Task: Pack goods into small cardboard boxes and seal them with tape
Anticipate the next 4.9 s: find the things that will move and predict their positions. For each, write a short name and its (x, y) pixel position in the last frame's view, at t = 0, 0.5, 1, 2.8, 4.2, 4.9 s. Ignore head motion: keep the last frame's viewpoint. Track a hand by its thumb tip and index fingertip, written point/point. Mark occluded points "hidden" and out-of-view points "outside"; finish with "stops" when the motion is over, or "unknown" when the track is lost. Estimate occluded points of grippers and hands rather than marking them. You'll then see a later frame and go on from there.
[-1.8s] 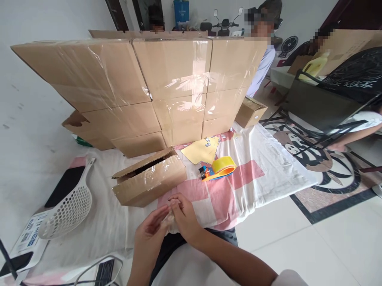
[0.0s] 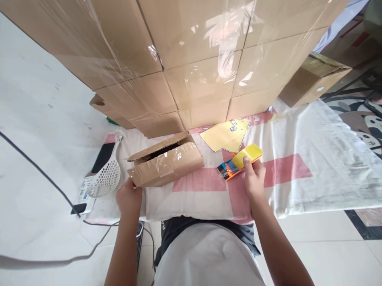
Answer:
orange and blue tape dispenser with yellow roll: (240, 162) (239, 162) (239, 164) (220, 174) (239, 193) (244, 170)
left hand: (138, 183)/(139, 183) (136, 185)/(137, 184) (138, 182)/(136, 174) (219, 188)/(219, 192) (215, 192)/(214, 196) (192, 192)/(196, 194)
right hand: (246, 156)/(240, 158) (245, 156)/(238, 155) (244, 158)/(239, 155) (232, 164)/(226, 178) (250, 155)/(237, 161) (222, 182)/(225, 177)

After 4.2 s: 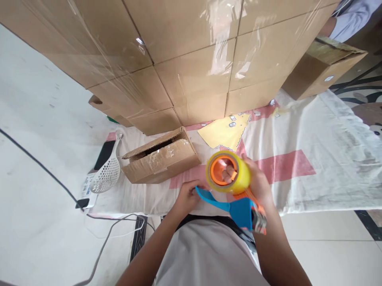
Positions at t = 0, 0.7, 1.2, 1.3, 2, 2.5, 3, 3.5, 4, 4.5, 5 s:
small taped cardboard box: (161, 158) (161, 158) (161, 158) (162, 157) (168, 153) (169, 152) (170, 152) (168, 152) (170, 155) (166, 156) (165, 157)
orange and blue tape dispenser with yellow roll: (234, 189) (244, 163) stops
strip of clear tape: hidden (187, 186) (154, 158) (151, 155) (157, 147) (159, 146) (158, 147) (170, 146) stops
small white and blue label sticker: hidden hidden hidden hidden hidden hidden hidden (224, 116) (224, 116) (224, 116) (229, 110)
left hand: (209, 187)/(209, 191) (183, 188)/(187, 189) (138, 177)/(140, 175) (146, 170)/(142, 159) (160, 167)/(161, 156) (159, 165)/(160, 157) (161, 167)/(163, 160) (159, 169)/(163, 160) (160, 173)/(159, 163) (164, 173)/(162, 161) (164, 174)/(161, 159)
right hand: (243, 149)/(231, 156) (212, 178)/(216, 172) (162, 152)/(160, 164) (154, 141)/(155, 152) (163, 143)/(155, 126) (162, 147)/(163, 139) (163, 149)/(161, 138) (159, 140)/(156, 129) (187, 165)/(172, 133) (234, 113)/(233, 114) (234, 110)/(231, 113)

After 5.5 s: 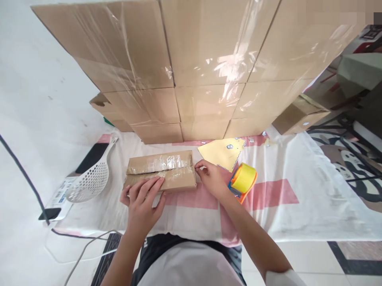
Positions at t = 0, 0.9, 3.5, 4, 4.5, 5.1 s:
small taped cardboard box: (161, 172) (161, 172) (303, 126) (295, 128) stops
small white and blue label sticker: (196, 168) (195, 173) hidden (305, 141) stops
left hand: (161, 190)/(163, 178) (161, 189)/(161, 179) (150, 189)/(141, 180) (136, 186)/(132, 175) (118, 171)/(121, 162) (123, 163)/(124, 157)
right hand: (196, 170)/(194, 171) (198, 181)/(193, 173) (283, 144)/(330, 137) (267, 187)/(287, 177) (267, 203)/(276, 196) (179, 221)/(173, 223)

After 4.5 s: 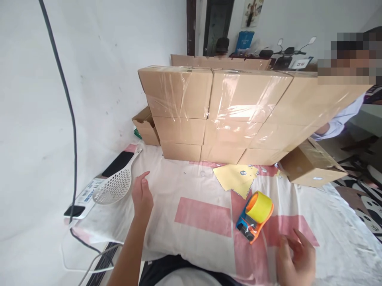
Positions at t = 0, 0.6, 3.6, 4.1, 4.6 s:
green and clear snack bag: (137, 133) (137, 133) (144, 127) (131, 123) (92, 132)
left hand: (147, 180)/(148, 173) (148, 173)/(150, 168) (141, 127)/(142, 129) (123, 107)/(125, 111) (57, 61)/(76, 85)
right hand: (285, 238)/(294, 232) (195, 242)/(190, 242) unknown

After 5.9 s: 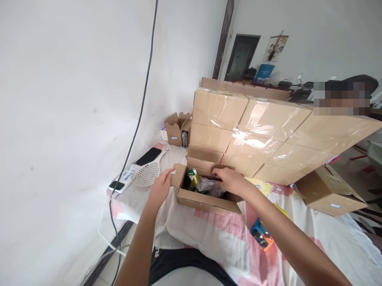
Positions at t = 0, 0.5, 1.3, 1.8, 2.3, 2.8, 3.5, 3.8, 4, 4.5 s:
orange and blue tape dispenser with yellow roll: (267, 230) (267, 230) (267, 230) (267, 230) (267, 230) (267, 230) (267, 230) (265, 229) (261, 223) (243, 207)
left hand: (170, 173)/(175, 170) (181, 179)/(188, 172) (176, 179)/(178, 171) (180, 210)/(179, 172) (192, 182)/(199, 181) (204, 194)/(202, 183) (204, 195)/(202, 182) (206, 194)/(205, 178) (213, 190)/(208, 181) (253, 220)/(250, 223)
right hand: (219, 184)/(213, 177) (235, 188)/(233, 183) (224, 182)/(230, 168) (229, 182)/(229, 178) (233, 184)/(228, 181) (228, 191)/(228, 180) (251, 193)/(251, 187) (285, 216)/(280, 217) (266, 209)/(261, 207) (272, 199)/(250, 198)

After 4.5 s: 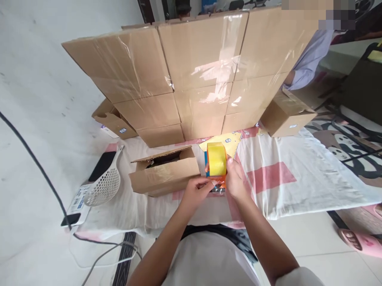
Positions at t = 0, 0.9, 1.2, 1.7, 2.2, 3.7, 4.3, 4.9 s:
orange and blue tape dispenser with yellow roll: (216, 168) (220, 165) (217, 166) (222, 169) (230, 169) (234, 172) (231, 180) (225, 179)
left hand: (218, 182)/(219, 184) (222, 190)/(217, 193) (222, 191)/(220, 194) (219, 192)/(218, 192) (222, 195)/(214, 190) (223, 196)/(209, 193) (224, 196)/(208, 192) (212, 197)/(201, 191)
right hand: (228, 156)/(211, 162) (232, 148)/(228, 161) (211, 160)/(215, 160) (226, 163)/(220, 162) (235, 162)/(231, 161) (236, 158)/(232, 160) (236, 162)/(232, 163) (229, 163)/(227, 165)

